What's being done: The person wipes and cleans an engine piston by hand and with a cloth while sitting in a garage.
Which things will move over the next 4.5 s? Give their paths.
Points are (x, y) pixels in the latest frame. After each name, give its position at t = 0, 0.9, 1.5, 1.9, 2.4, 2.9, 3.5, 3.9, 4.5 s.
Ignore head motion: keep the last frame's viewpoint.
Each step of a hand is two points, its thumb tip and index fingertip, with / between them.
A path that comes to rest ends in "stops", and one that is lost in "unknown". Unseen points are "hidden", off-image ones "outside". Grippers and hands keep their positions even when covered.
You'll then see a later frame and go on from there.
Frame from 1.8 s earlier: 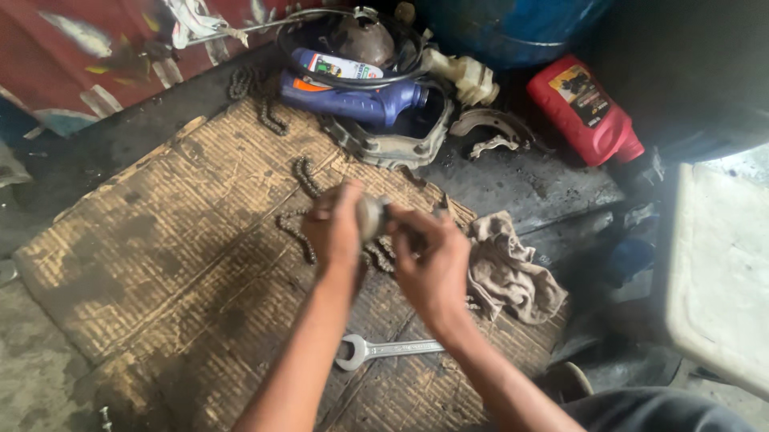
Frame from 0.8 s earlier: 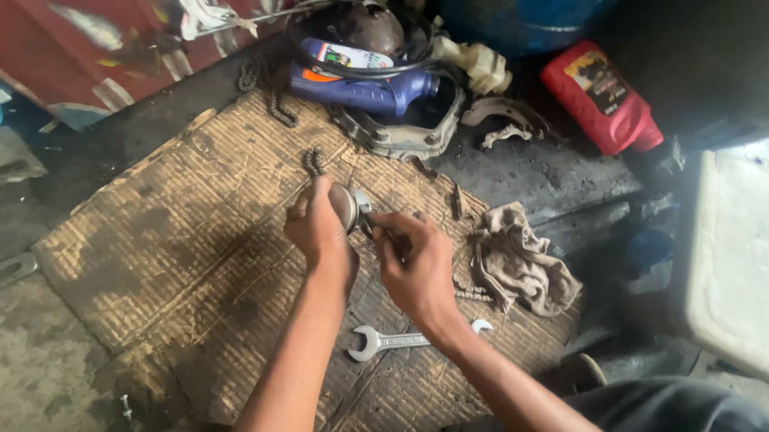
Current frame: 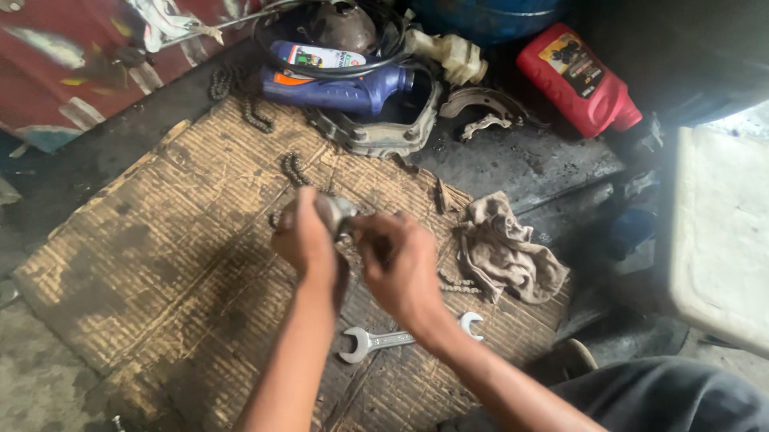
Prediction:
metal engine piston: (334, 214) (321, 219) (307, 192) (352, 205) (414, 244) (412, 240) (405, 238) (360, 215) (354, 214)
folded grey abrasive cloth strip: (353, 227) (339, 228) (335, 228) (257, 332) hidden hidden hidden (402, 171) (368, 204)
left hand: (311, 192)/(314, 198) (293, 193)/(303, 205) (271, 165)/(283, 170) (361, 200)/(358, 204) (414, 244)/(408, 229) (408, 233)/(405, 227) (402, 235)/(398, 233) (334, 182)/(347, 182) (330, 184)/(342, 181)
right hand: (370, 242)/(355, 223) (356, 241)/(346, 223) (344, 230)/(335, 223) (294, 324)/(269, 303) (265, 415)/(239, 404) (289, 333)/(281, 314) (318, 281)/(318, 266) (407, 175)/(415, 158) (384, 216)/(377, 205)

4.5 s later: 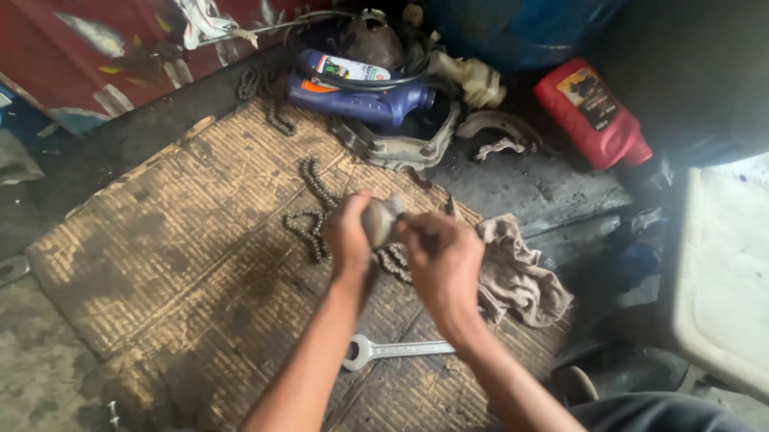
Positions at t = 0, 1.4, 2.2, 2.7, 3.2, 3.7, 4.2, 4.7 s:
metal engine piston: (380, 222) (364, 220) (368, 226) (359, 223) (365, 225) (361, 217) (359, 224) (374, 220)
folded grey abrasive cloth strip: (398, 214) (389, 211) (399, 204) (384, 230) (392, 211) (397, 210) (386, 212) (410, 232)
left hand: (360, 192)/(371, 190) (340, 193)/(354, 193) (338, 203)/(354, 204) (335, 197)/(355, 204) (339, 197)/(351, 205) (329, 191)/(343, 195) (333, 201)/(345, 205) (343, 193)/(360, 199)
right hand: (412, 227)/(406, 215) (393, 229)/(397, 203) (401, 226)/(407, 202) (377, 243)/(386, 221) (392, 228)/(402, 208) (398, 231)/(405, 209) (393, 237)/(392, 216) (406, 229)/(402, 211)

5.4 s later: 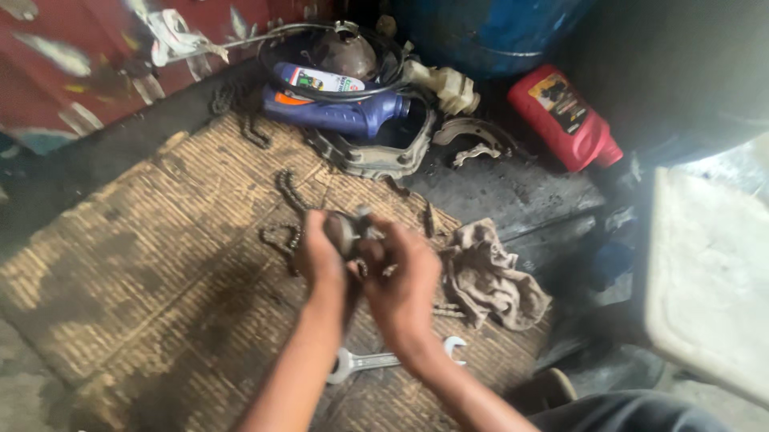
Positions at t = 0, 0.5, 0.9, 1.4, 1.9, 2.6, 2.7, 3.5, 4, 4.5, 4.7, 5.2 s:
metal engine piston: (341, 233) (344, 233) (349, 233) (369, 244) (368, 240) (341, 230) (342, 224) (338, 230) (358, 239) (310, 226) (322, 227) (336, 232)
folded grey abrasive cloth strip: (365, 221) (365, 220) (369, 222) (391, 215) (392, 212) (363, 244) (364, 236) (360, 229) (379, 221) (385, 221) (354, 225) (362, 225)
left hand: (319, 209)/(328, 219) (319, 213)/(334, 223) (325, 213)/(342, 222) (345, 215)/(359, 225) (343, 213)/(357, 226) (309, 206)/(327, 217) (311, 201)/(325, 211) (312, 206)/(325, 210) (338, 211)/(349, 222) (277, 209)/(294, 206) (291, 201)/(309, 202) (304, 210)/(321, 212)
right hand: (359, 251)/(373, 216) (372, 245)/(373, 219) (378, 242)/(374, 214) (397, 233)/(402, 217) (398, 238)/(397, 219) (362, 264)/(367, 234) (370, 250)/(371, 225) (375, 248)/(375, 222) (377, 241)/(375, 215) (389, 239)/(394, 208) (360, 248)/(369, 213) (366, 249)/(367, 212)

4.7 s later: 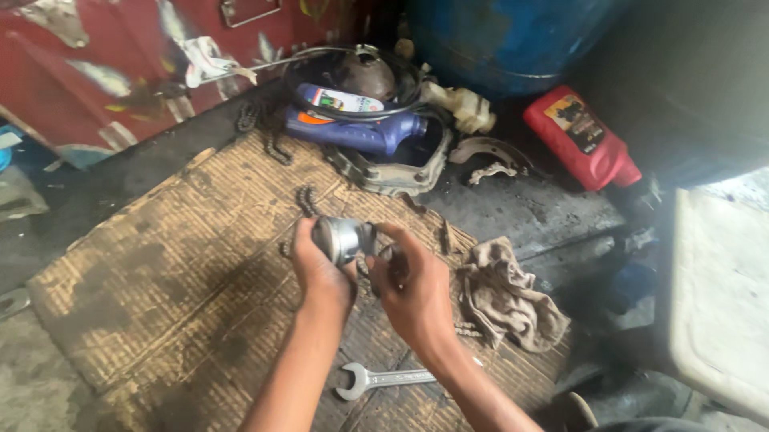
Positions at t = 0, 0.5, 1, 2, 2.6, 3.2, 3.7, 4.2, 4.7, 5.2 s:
metal engine piston: (338, 240) (351, 246) (359, 251) (337, 245) (347, 239) (347, 247) (352, 245) (337, 238) (343, 244) (366, 250)
folded grey abrasive cloth strip: (369, 239) (377, 239) (385, 228) (357, 244) (384, 229) (366, 234) (373, 238) (354, 238) (361, 246) (389, 244)
left hand: (309, 215)/(326, 215) (321, 224)/(337, 226) (329, 224)/(343, 229) (308, 224)/(331, 225) (316, 217)/(327, 221) (319, 224)/(334, 228) (326, 224)/(336, 229) (311, 218)/(328, 229) (322, 224)/(338, 235) (344, 224)/(354, 237)
right hand: (374, 261)/(384, 227) (381, 262)/(382, 227) (388, 251)/(395, 216) (371, 278)/(368, 233) (396, 252)/(406, 215) (362, 273)/(380, 217) (380, 262)/(382, 217) (367, 283)/(375, 228) (372, 289)/(376, 231) (393, 261)/(390, 215)

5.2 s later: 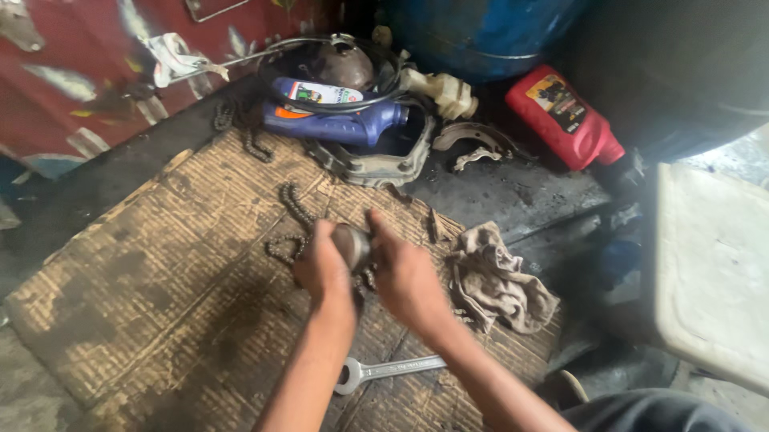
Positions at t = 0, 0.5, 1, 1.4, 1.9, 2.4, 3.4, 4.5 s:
metal engine piston: (351, 246) (353, 251) (324, 252) (329, 257) (320, 257) (345, 252) (347, 247) (331, 256)
folded grey abrasive cloth strip: (371, 239) (369, 240) (343, 246) (347, 250) (339, 256) (370, 242) (367, 240) (358, 252)
left hand: (326, 221)/(338, 234) (333, 224)/(341, 237) (299, 225)/(313, 235) (305, 228)/(315, 241) (296, 232)/(313, 241) (315, 231)/(333, 241) (319, 227)/(334, 238) (307, 231)/(322, 236)
right hand: (376, 255)/(371, 209) (376, 240)/(369, 214) (365, 267)/(357, 239) (369, 281)/(356, 244) (361, 280)/(348, 240) (363, 277)/(365, 231) (365, 267)/(364, 234) (382, 272)/(366, 240)

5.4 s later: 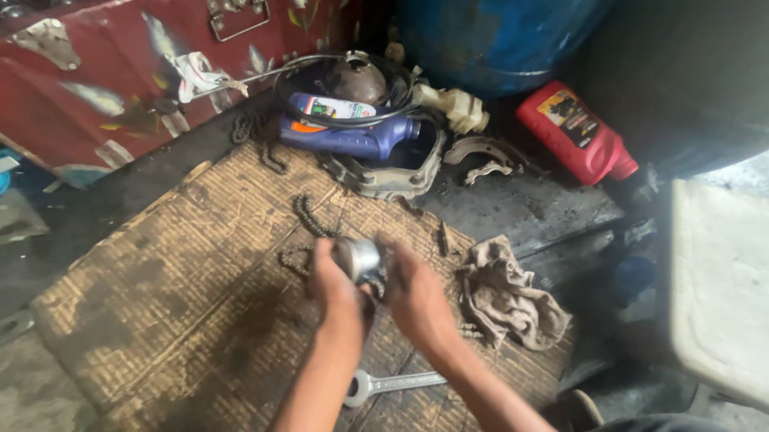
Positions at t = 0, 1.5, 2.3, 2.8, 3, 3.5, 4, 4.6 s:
metal engine piston: (357, 259) (350, 256) (353, 252) (348, 247) (340, 249) (355, 246) (364, 254) (352, 251)
folded grey abrasive cloth strip: (384, 254) (370, 238) (377, 240) (414, 240) (367, 263) (381, 255) (387, 264) (377, 267)
left hand: (327, 241)/(340, 245) (321, 232)/(336, 238) (323, 232)/(339, 237) (313, 230)/(329, 227) (306, 227)/(326, 229) (317, 225)/(335, 217) (334, 230)/(349, 225) (323, 227)/(338, 222)
right hand: (395, 274)/(385, 245) (370, 286)/(380, 224) (377, 266)/(386, 221) (411, 248)/(411, 229) (371, 272)/(380, 241) (380, 271)/(378, 246) (382, 269)/(363, 280) (381, 274)/(361, 280)

